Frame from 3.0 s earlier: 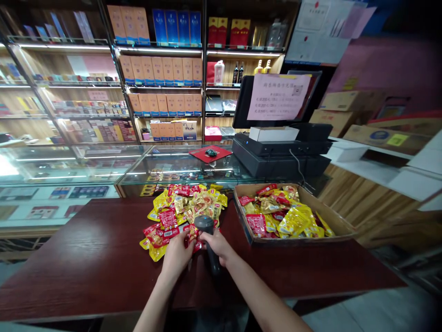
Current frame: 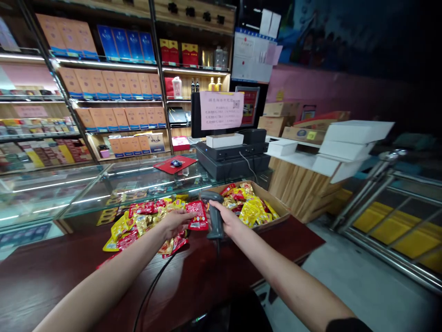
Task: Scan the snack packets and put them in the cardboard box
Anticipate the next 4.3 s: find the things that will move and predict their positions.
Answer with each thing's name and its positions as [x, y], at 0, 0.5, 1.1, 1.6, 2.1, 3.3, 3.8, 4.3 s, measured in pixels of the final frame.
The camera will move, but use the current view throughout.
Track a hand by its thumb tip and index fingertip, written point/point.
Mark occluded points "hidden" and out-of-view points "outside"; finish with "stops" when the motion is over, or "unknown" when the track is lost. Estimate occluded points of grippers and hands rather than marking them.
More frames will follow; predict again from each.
black handheld barcode scanner: [215, 215] [257, 193] [253, 190] [195, 219] [179, 257] hidden [181, 265] [175, 233]
red snack packet: [197, 215] [242, 192] [235, 190] hidden hidden hidden hidden hidden
red snack packet: hidden hidden hidden hidden [131, 246] [167, 218] [170, 219] [163, 206]
left hand: [199, 213]/[194, 214] [242, 191]/[238, 191] [227, 191]/[224, 190] [164, 223]/[165, 220] [131, 252]/[122, 247] [168, 218]/[163, 217] [169, 218]/[164, 216] [169, 207]/[162, 208]
right hand: [210, 202]/[208, 209] [254, 184]/[252, 187] [249, 180]/[247, 184] [188, 207]/[187, 207] [171, 246]/[171, 248] unknown

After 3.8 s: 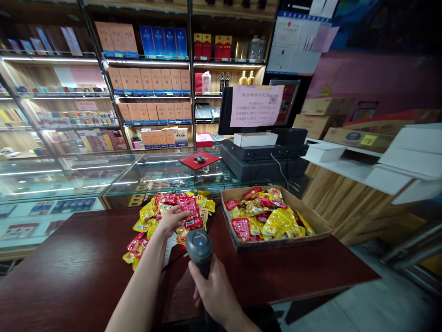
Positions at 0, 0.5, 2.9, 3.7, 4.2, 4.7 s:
black handheld barcode scanner: [201, 261] [197, 228] [276, 200] [238, 207] [200, 236] [199, 235]
red snack packet: [191, 213] [185, 200] [252, 196] [264, 202] stops
left hand: [191, 212]/[187, 210] [192, 201]/[185, 201] [253, 194]/[249, 192] [212, 200]/[208, 196] [186, 233]/[184, 226] [189, 233]/[185, 226]
right hand: [191, 262]/[194, 256] [186, 226]/[190, 221] [270, 191]/[271, 195] [232, 196]/[229, 195] [195, 226]/[196, 229] [194, 226]/[195, 228]

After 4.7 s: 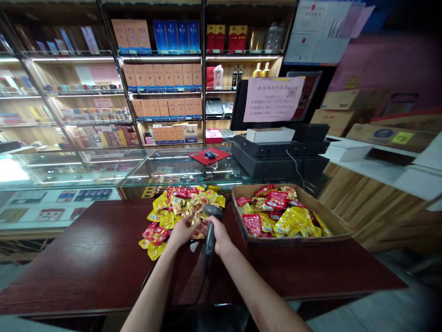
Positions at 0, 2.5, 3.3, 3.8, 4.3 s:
black handheld barcode scanner: [211, 228] [207, 238] [227, 218] [286, 200] [294, 202]
gold snack packet: [197, 221] [194, 211] [207, 217] [263, 201] [267, 209]
left hand: [200, 226]/[196, 219] [197, 204]/[194, 203] [211, 207]/[208, 208] [262, 190]/[260, 195] [262, 191]/[258, 192]
right hand: [205, 219]/[206, 221] [197, 237]/[199, 241] [221, 211]/[221, 210] [278, 193]/[281, 195] [287, 195]/[286, 195]

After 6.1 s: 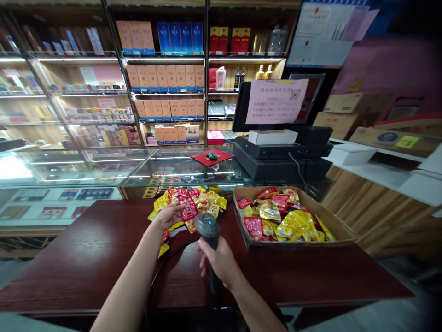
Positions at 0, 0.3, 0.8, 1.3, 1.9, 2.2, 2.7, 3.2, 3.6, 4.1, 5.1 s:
black handheld barcode scanner: [210, 241] [207, 237] [213, 225] [222, 221] [206, 237] [211, 232] [225, 219] [254, 214] [298, 202] [273, 205] [214, 214]
red snack packet: hidden [187, 209] [191, 223] [203, 207] [198, 197] [197, 199] [205, 210] [236, 202] [280, 199] [274, 200] [262, 201]
right hand: [198, 237]/[201, 243] [196, 236]/[198, 241] [200, 222]/[204, 219] [211, 217]/[214, 216] [195, 236]/[197, 239] [199, 232]/[200, 231] [219, 212]/[217, 209] [249, 204]/[247, 201] [292, 196]/[291, 194] [266, 197]/[264, 193] [208, 210]/[208, 209]

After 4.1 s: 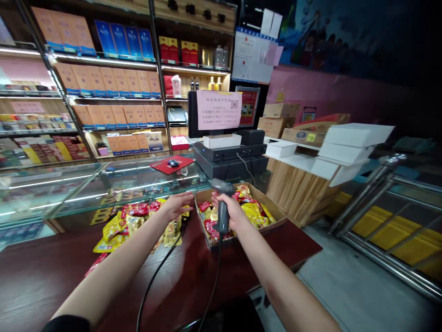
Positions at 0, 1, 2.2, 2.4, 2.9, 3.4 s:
black handheld barcode scanner: [223, 204] [173, 224] [157, 257] stops
red snack packet: [224, 199] [215, 201] stops
right hand: [216, 198]/[215, 194] [166, 222]/[166, 220] [136, 263]/[144, 266] [138, 255]/[144, 262] [139, 258]/[146, 266] [138, 258]/[145, 268]

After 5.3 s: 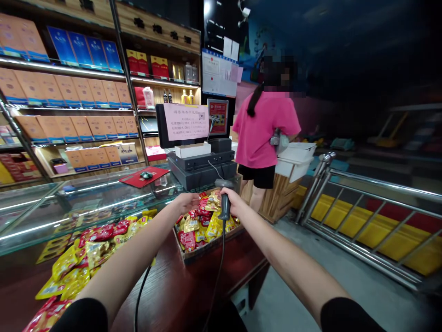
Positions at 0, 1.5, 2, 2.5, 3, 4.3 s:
black handheld barcode scanner: [224, 198] [118, 292] [144, 261] [132, 283] [123, 293] [138, 256]
red snack packet: hidden [77, 301] [116, 267] [104, 246] [108, 245] [113, 247]
yellow snack packet: hidden [78, 318] [105, 302] stops
left hand: [200, 196]/[200, 195] [98, 311]/[84, 293] [112, 273]/[118, 264] [110, 244]/[108, 249] [114, 244]/[112, 248] [119, 244]/[117, 248]
right hand: [220, 193]/[220, 192] [108, 290]/[109, 286] [137, 259]/[137, 255] [115, 289]/[123, 292] [104, 296]/[113, 301] [128, 256]/[128, 252]

